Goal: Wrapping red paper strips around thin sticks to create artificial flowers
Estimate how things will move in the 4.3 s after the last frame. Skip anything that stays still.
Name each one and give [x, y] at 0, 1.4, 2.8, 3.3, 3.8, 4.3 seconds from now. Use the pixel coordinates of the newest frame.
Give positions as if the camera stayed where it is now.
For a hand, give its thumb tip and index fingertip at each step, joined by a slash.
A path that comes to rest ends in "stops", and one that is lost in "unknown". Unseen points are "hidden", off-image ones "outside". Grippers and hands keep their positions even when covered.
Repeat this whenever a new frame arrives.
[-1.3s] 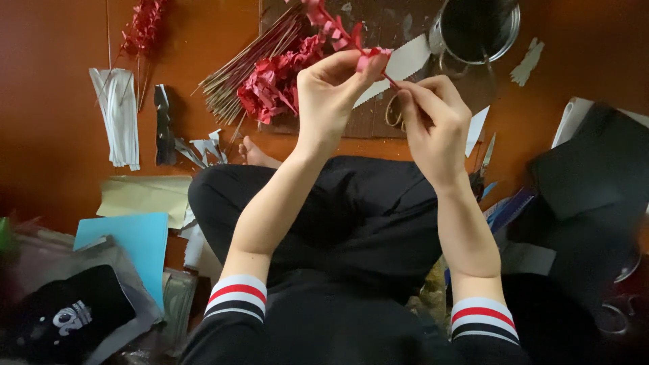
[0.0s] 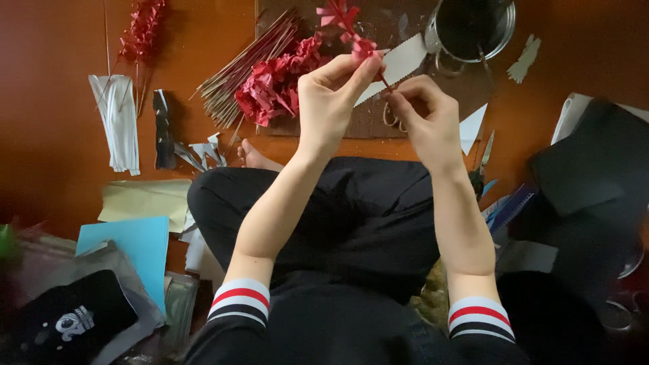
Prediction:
thin stick wrapped with red paper: [357, 43] [350, 39] [402, 5] [235, 0] [145, 28] hidden
left hand: [376, 67]/[379, 54] [370, 67]/[374, 57] [340, 126]/[335, 126] [210, 131]/[218, 117] [146, 90]/[112, 80] [217, 148]/[230, 159]
right hand: [387, 94]/[390, 103] [386, 96]/[380, 105] [377, 101]/[377, 96] [245, 132]/[242, 109] [276, 166]/[278, 164] [273, 172]/[275, 174]

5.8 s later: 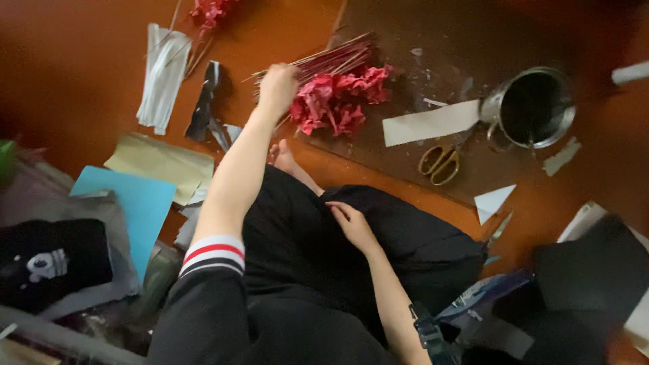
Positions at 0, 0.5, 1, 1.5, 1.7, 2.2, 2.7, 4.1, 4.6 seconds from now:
thin wooden stick: hidden hidden hidden [343, 59] [345, 67] [427, 92] [538, 126] [504, 144] [500, 134]
fringed red paper strip: hidden hidden hidden hidden hidden hidden [333, 98] [375, 92] [406, 162]
left hand: [289, 82]/[300, 73] [271, 77]/[272, 79] [276, 81]/[277, 80] [323, 65]/[325, 63] [323, 81]/[324, 78] [377, 183]/[384, 164] [341, 116]/[333, 84] [358, 96]/[360, 87] [392, 160]/[395, 150]
right hand: [333, 209]/[326, 205] [333, 203]/[325, 200] [351, 200]/[340, 186] outside/[215, 353] outside [390, 142]/[386, 147] [534, 137]/[539, 149] [498, 181]/[491, 172] [429, 177]/[446, 147]

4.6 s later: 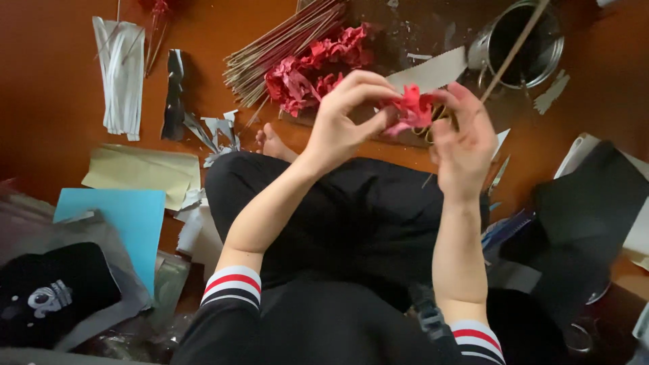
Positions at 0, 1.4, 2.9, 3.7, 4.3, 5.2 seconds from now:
thin wooden stick: [509, 59] [577, 166] [504, 186] [472, 165] [477, 191] [471, 193]
fringed red paper strip: [410, 109] [452, 208] [445, 190] [457, 175] [463, 209] [461, 204]
left hand: [395, 109]/[398, 97] [456, 199]/[493, 165] [461, 155]/[468, 144] [477, 142]/[492, 126] [508, 180]/[500, 176] [496, 177]/[511, 178]
right hand: [438, 120]/[449, 87] [466, 183]/[479, 175] [505, 202]/[480, 162] [467, 208]/[456, 189] [464, 206]/[458, 187] [455, 222]/[433, 210]

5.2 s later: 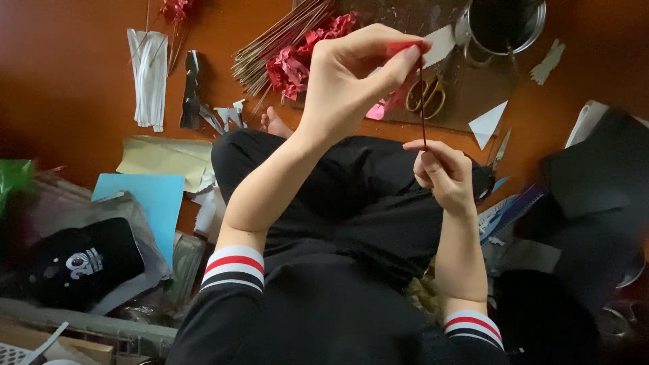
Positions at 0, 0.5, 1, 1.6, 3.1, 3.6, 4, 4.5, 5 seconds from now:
thin wooden stick: [423, 103] [422, 102] [420, 103] [402, 97] [396, 96] [395, 94] [395, 89] [401, 83] [412, 84]
fringed red paper strip: [393, 87] [394, 87] [396, 91] [398, 46] [407, 65] [403, 72] [402, 62] [410, 67] [424, 67]
left hand: [415, 53]/[428, 53] [407, 54]/[425, 51] [404, 58]/[415, 50] [389, 47]/[382, 45] [400, 61]/[402, 57] [399, 64]/[402, 59] [396, 61]/[400, 61] [406, 61]/[410, 52] [420, 76]/[421, 73]
right hand: [426, 152]/[407, 145] [421, 150]/[411, 137] [423, 152]/[412, 139] [416, 147]/[416, 134] [398, 147]/[395, 139] [390, 141]/[406, 144] [409, 137]/[390, 148] [406, 136]/[406, 138] [405, 135]/[420, 141]

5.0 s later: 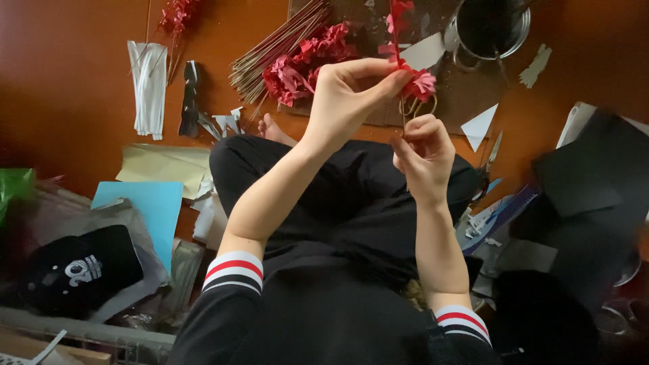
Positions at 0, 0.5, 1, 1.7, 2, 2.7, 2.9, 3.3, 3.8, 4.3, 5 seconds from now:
thin wooden stick: [400, 86] [397, 95] [392, 94] [388, 85] [391, 81] [388, 78] [384, 74] [386, 75] [385, 71] [380, 70] [378, 69]
fringed red paper strip: [409, 69] [407, 85] [404, 73] [400, 73] [406, 77] [405, 72] [401, 71] [395, 72] [388, 67] [376, 60] [369, 57]
left hand: [406, 77]/[407, 75] [401, 80]/[403, 81] [385, 64]/[388, 54] [389, 67]/[394, 62] [392, 72]/[396, 67] [392, 73]/[396, 71] [391, 74]/[395, 70] [392, 79]/[395, 78] [395, 78]/[401, 81] [392, 82]/[396, 80] [392, 87]/[397, 81]
right hand: [395, 136]/[409, 141] [424, 113]/[429, 101] [409, 129]/[407, 102] [394, 133]/[390, 137] [391, 131]/[401, 138] [398, 129]/[387, 133] [393, 129]/[389, 130] [389, 124]/[403, 124] [392, 119]/[392, 117] [391, 114]/[399, 112] [403, 110]/[404, 107]

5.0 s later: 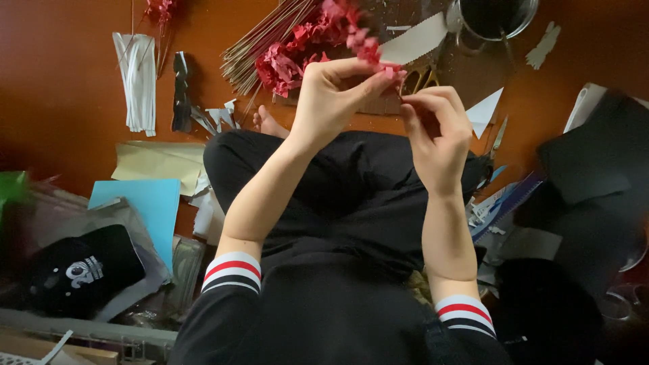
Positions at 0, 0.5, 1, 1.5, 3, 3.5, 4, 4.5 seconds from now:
thin wooden stick: [375, 59] [360, 55] [336, 50] [289, 57] [345, 8] [354, 13] [384, 26] [380, 32]
fringed red paper strip: [365, 47] [354, 48] [329, 46] [278, 47] [315, 5] [335, 4] [373, 12] [372, 18]
glue applicator stick: [506, 44] [506, 44] [505, 46] [504, 47] [428, 59] [492, 9] [500, 31] [500, 31]
left hand: [390, 80]/[396, 72] [375, 84]/[388, 78] [366, 71]/[368, 71] [333, 77]/[328, 90] [361, 10]/[365, 12] [375, 18]/[375, 36] [377, 45]/[390, 50] [391, 56]/[393, 56]
right hand: [403, 103]/[404, 100] [418, 95]/[420, 94] [510, 27]/[512, 7] [512, 66]/[515, 64] [469, 126]/[466, 118] [478, 37]/[480, 23] [405, 75]/[401, 70] [396, 86]/[393, 86]

